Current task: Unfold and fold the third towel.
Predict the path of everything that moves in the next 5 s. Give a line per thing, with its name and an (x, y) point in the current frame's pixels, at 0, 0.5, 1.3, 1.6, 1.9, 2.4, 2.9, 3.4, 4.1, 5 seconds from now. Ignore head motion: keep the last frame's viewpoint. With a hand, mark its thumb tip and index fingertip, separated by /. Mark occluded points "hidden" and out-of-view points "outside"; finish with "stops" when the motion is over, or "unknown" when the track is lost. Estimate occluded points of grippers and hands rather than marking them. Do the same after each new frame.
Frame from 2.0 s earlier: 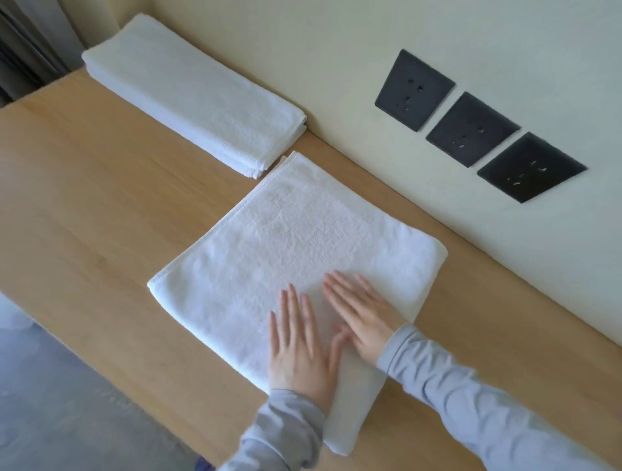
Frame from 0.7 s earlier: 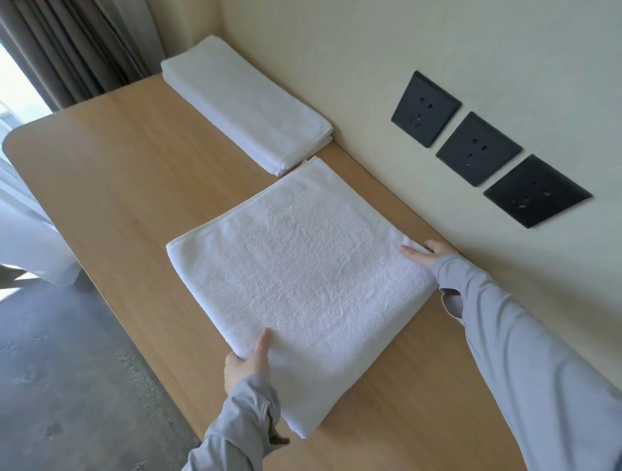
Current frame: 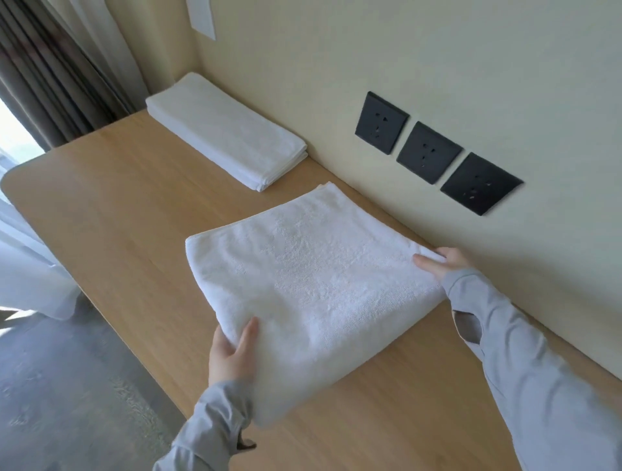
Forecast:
plain white towel: (313, 286) (346, 338) (336, 334) (338, 335) (335, 337) (369, 305) (364, 301) (363, 302) (366, 297) (366, 297)
left hand: (253, 317)/(249, 314) (280, 295)/(274, 291) (228, 388)/(269, 325) (198, 372)/(262, 331) (204, 347)/(249, 322) (341, 208)/(330, 214) (336, 214)/(327, 226) (382, 248)/(382, 224) (358, 252)/(368, 225) (343, 266)/(353, 232)
right hand: (410, 256)/(423, 266) (402, 447)/outside (302, 452)/(348, 424) outside/(345, 427) outside/(370, 441) (471, 327)/(478, 327) (466, 318)/(475, 329) (466, 317)/(491, 315) (402, 296)/(427, 279) (426, 324)/(458, 309)

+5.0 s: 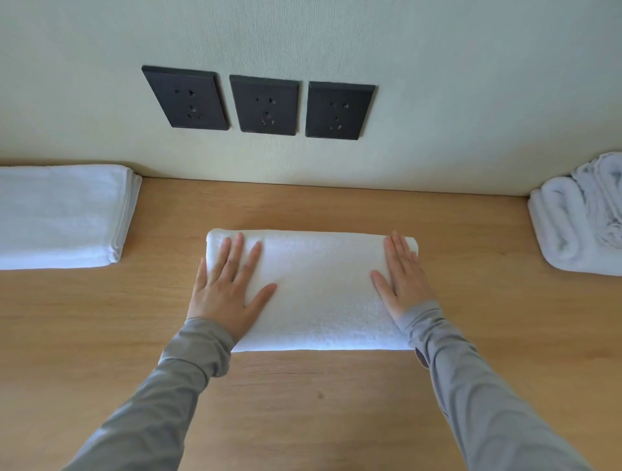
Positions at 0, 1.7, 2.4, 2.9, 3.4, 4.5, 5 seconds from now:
plain white towel: (313, 289) (312, 296) (167, 315) outside outside outside outside
left hand: (269, 283)/(253, 239) (248, 298)/(249, 314) (19, 359)/(57, 370) outside outside outside outside

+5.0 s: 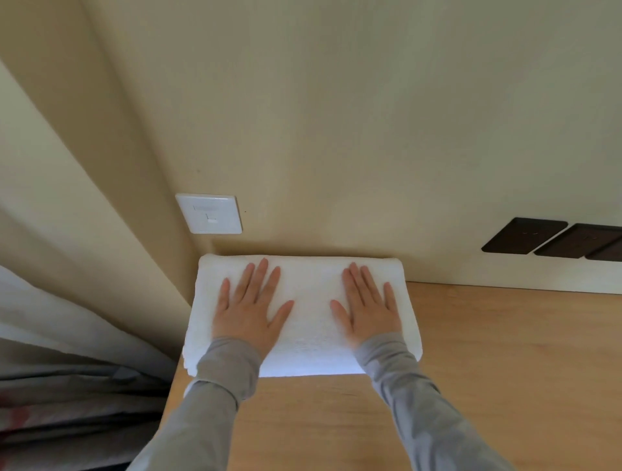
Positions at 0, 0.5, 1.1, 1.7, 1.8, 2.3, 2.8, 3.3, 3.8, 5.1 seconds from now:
left hand: (288, 300)/(275, 262) (287, 292)/(274, 259) outside unknown
right hand: (336, 300)/(348, 267) (361, 289)/(369, 259) outside unknown

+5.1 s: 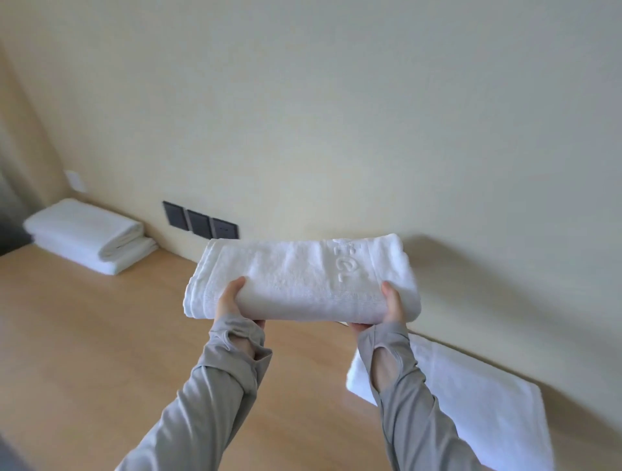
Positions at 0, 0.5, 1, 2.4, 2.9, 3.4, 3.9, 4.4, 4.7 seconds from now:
white towel embossed 'tel': (303, 280) (35, 264) outside (67, 194) (76, 214) (83, 218) stops
left hand: (247, 275)/(241, 295) outside outside (25, 182)/(35, 189) (27, 195)/(37, 208) (55, 189)/(58, 202) (47, 189)/(58, 201) (70, 201)/(81, 192) (54, 200)/(69, 191)
right hand: (376, 278)/(369, 282) (112, 238)/(127, 246) outside unknown

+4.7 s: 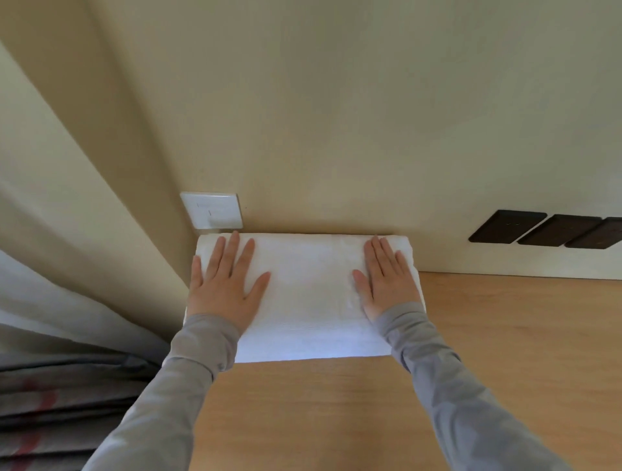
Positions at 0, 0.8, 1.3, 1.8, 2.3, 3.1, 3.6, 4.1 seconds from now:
left hand: (263, 273)/(249, 237) (264, 265)/(244, 232) (445, 273)/(422, 223) outside unknown
right hand: (357, 270)/(370, 240) (389, 257)/(403, 228) (565, 275)/(577, 236) outside unknown

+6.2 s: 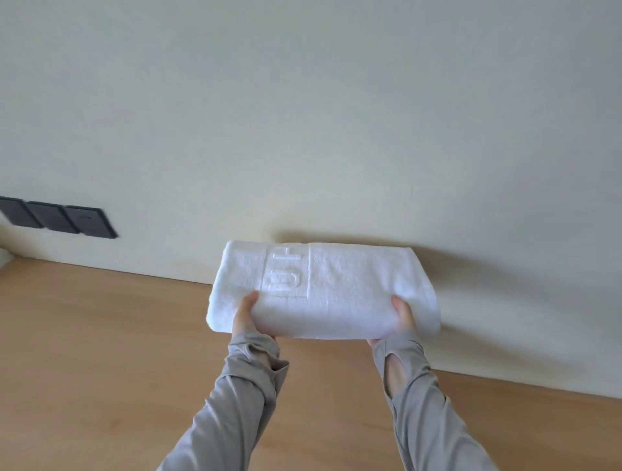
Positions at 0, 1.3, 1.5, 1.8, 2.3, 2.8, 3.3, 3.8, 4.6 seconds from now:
white towel embossed 'Ho': (323, 290) outside outside outside outside outside outside outside outside
right hand: (387, 297)/(381, 302) outside outside outside outside outside outside outside outside

